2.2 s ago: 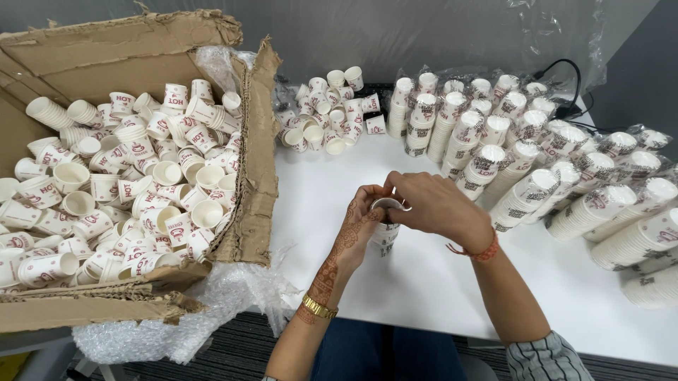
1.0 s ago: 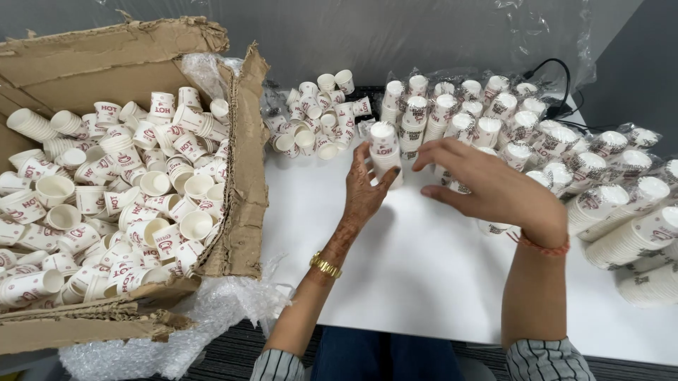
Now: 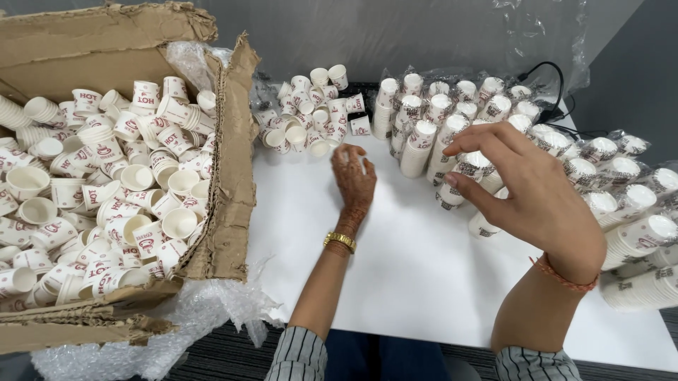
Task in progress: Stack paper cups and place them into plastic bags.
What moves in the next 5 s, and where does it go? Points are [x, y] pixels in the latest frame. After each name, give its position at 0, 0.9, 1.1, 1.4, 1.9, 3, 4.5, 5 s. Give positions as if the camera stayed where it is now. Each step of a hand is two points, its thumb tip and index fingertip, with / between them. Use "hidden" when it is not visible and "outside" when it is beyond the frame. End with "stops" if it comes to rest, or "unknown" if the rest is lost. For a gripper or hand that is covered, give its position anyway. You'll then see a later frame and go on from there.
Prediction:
white paper cup with red print: [319, 149] [319, 149] [318, 149] [330, 171] [350, 216] [350, 216] [356, 203] [364, 196]
white paper cup with red print: [296, 137] [296, 137] [296, 137] [296, 137] [296, 137] [356, 169] [356, 186] [359, 189]
left hand: [366, 160]/[363, 152] [338, 158]/[322, 159] [338, 160]/[322, 153] [341, 184]/[334, 173] [361, 213]/[346, 204] [346, 173]/[329, 169] [355, 201]/[360, 181] [135, 192]/[175, 190]
right hand: [447, 182]/[451, 152] [411, 202]/[410, 168] [410, 203]/[410, 169] [404, 207]/[404, 172] [404, 215]/[404, 177] [365, 199]/[360, 154] [365, 201]/[375, 167] [370, 214]/[372, 180]

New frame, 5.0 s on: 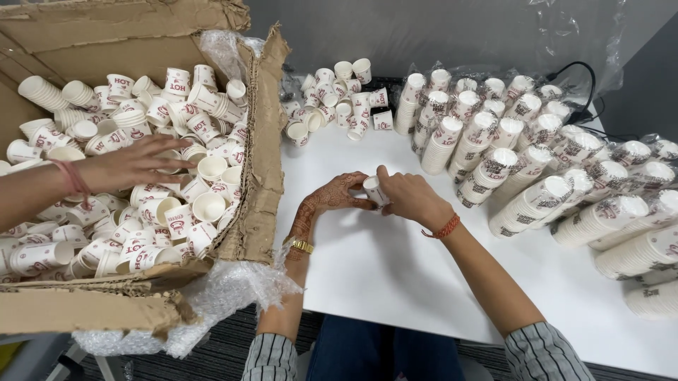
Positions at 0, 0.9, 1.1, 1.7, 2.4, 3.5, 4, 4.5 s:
white paper cup with red print: [379, 197] [369, 196] [372, 195] [372, 195] [372, 193] [402, 208] [399, 189] [370, 193]
white paper cup with red print: [375, 189] [368, 190] [371, 190] [372, 191] [370, 191] [388, 207] [389, 186] [371, 187]
white paper cup with red print: [298, 133] [298, 133] [298, 133] [306, 140] [318, 144] [315, 148] [321, 147] [348, 155]
left hand: [153, 182]/[193, 183] [358, 186]/[361, 172] [322, 153]/[314, 133] [313, 153]/[308, 134] [314, 158]/[313, 137] [119, 172]/[141, 166] [153, 157]/[170, 152] [368, 177]/[362, 154]
right hand: [384, 215]/[387, 180] [387, 200]/[374, 192] [392, 199]/[378, 190] [394, 199]/[378, 191] [371, 212]/[367, 184] [413, 234]/[393, 189] [400, 215]/[376, 172] [367, 208]/[368, 181]

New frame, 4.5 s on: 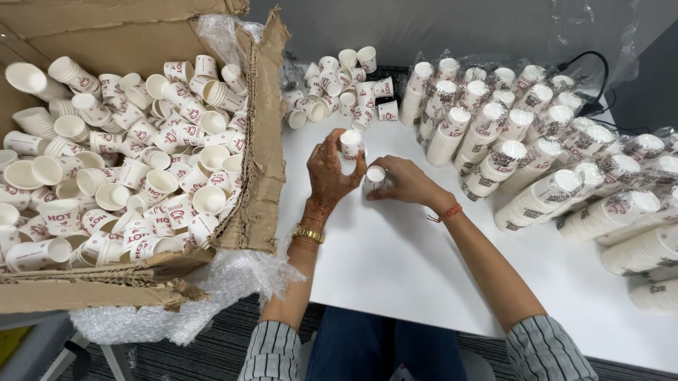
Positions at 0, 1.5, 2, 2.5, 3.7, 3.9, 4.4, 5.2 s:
white paper cup with red print: [373, 184] [367, 197] [367, 205] stops
white paper cup with red print: [351, 145] [368, 192] [368, 196] [368, 196] [368, 196] [368, 196] [368, 196] hidden
white paper cup with red print: hidden hidden hidden hidden [375, 164] [378, 160] [383, 179] [365, 198]
left hand: [371, 167]/[366, 144] [344, 134]/[344, 135] [325, 139]/[314, 134] [340, 105]/[305, 79] [378, 180]/[368, 153] [377, 178]/[366, 150] [373, 172]/[364, 148] [376, 175]/[351, 141]
right hand: [370, 199]/[371, 171] [360, 206]/[363, 165] [368, 184]/[367, 166] [384, 171]/[374, 161] [384, 170]/[393, 148] [383, 172]/[389, 151] [389, 184]/[396, 169] [399, 185]/[402, 160]

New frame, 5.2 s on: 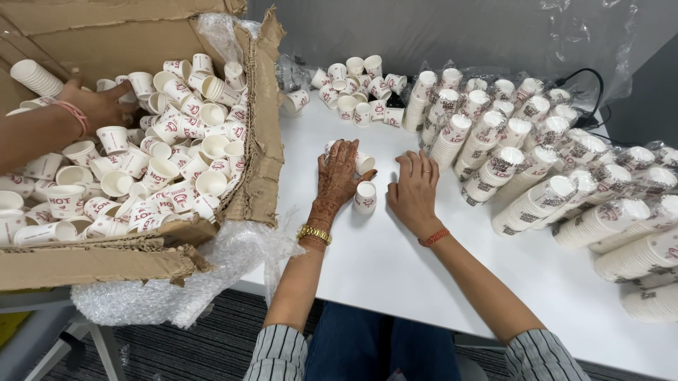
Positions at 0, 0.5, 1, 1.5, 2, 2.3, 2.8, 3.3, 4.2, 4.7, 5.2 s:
white paper cup with red print: [407, 157] [406, 163] [368, 185] [371, 192] [371, 192] [371, 192] [371, 192] [371, 192] [371, 192] hidden hidden
white paper cup with red print: [363, 162] [360, 161] [360, 161] [364, 160] [369, 168] [370, 170] [378, 161] [378, 161] [364, 159] [374, 189] [374, 193]
left hand: [375, 174]/[354, 142] [375, 173]/[354, 144] [371, 172]/[352, 148] [379, 174]/[357, 146] [367, 178]/[365, 150] [367, 173]/[363, 155] [374, 182]/[366, 149] [381, 177]/[371, 149] [364, 169]/[363, 147] [375, 206]/[383, 179] [372, 168]/[373, 165]
right hand: [397, 182]/[400, 158] [401, 161]/[409, 150] [366, 191]/[376, 175] [379, 178]/[381, 160] [388, 167]/[374, 165] [387, 169]/[371, 168] [395, 166]/[387, 157] [399, 162]/[391, 153] [386, 173]/[397, 156] stops

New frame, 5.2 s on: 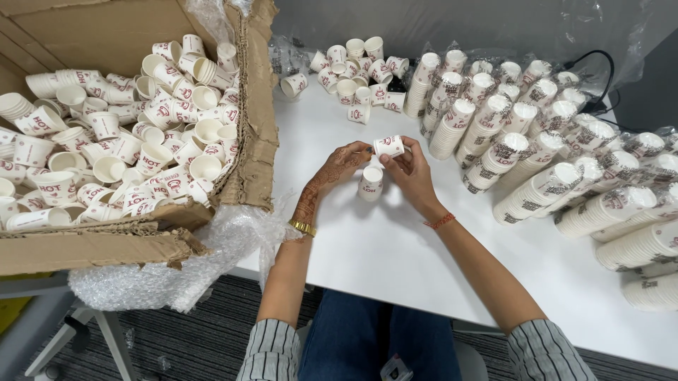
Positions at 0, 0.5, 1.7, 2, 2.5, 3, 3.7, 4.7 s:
white paper cup with red print: [370, 192] [370, 192] hidden hidden hidden [364, 179] [367, 174] [367, 174]
white paper cup with red print: hidden [372, 148] [368, 152] [368, 155] stops
left hand: [370, 154]/[371, 151] [367, 149]/[366, 144] [373, 167]/[371, 143] [375, 178]/[375, 137] [375, 184]/[376, 155] [373, 174]/[377, 151] [342, 120]/[341, 110] [341, 108]/[322, 96]
right hand: [386, 156]/[393, 141] [394, 150]/[393, 140] [363, 178]/[381, 151] [365, 180]/[381, 153] [362, 190]/[376, 154] [379, 177]/[381, 154] [387, 137]/[387, 122] [335, 61]/[354, 49]

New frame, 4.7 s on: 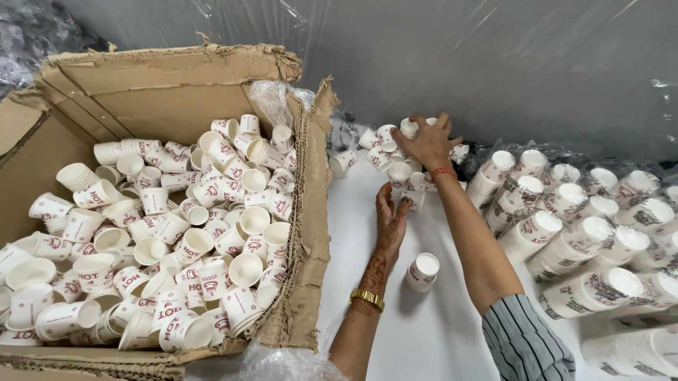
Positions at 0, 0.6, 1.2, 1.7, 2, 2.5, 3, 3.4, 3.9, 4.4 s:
bunch of loose paper cups: [411, 148] [400, 191] [453, 234] stops
white paper cup with red print: hidden [385, 190] [393, 187] [415, 202] [423, 208] [384, 188] [385, 197] [421, 216] [434, 244] [425, 248]
white paper cup with red print: hidden hidden hidden [437, 187] [446, 195] [439, 226] [426, 246] [426, 246] hidden hidden
white paper cup with red print: hidden hidden hidden [522, 341] [522, 341] [522, 341] [522, 341] [480, 298] [480, 271] [477, 241]
left hand: [393, 184]/[373, 167] [389, 194]/[373, 174] [381, 187]/[374, 184] [410, 199]/[412, 190] [418, 207]/[425, 193] [391, 196]/[375, 171] [393, 197]/[382, 174] [412, 217]/[428, 190] [434, 270]/[448, 230] [422, 247]/[429, 215]
right hand: [391, 135]/[409, 123] [384, 164]/[388, 164] [431, 212]/[430, 199] [453, 198]/[452, 185] [455, 200]/[463, 192] [442, 236]/[457, 200] [441, 273]/[439, 227] [450, 284]/[445, 251] [453, 260]/[452, 234] [456, 228]/[463, 204]

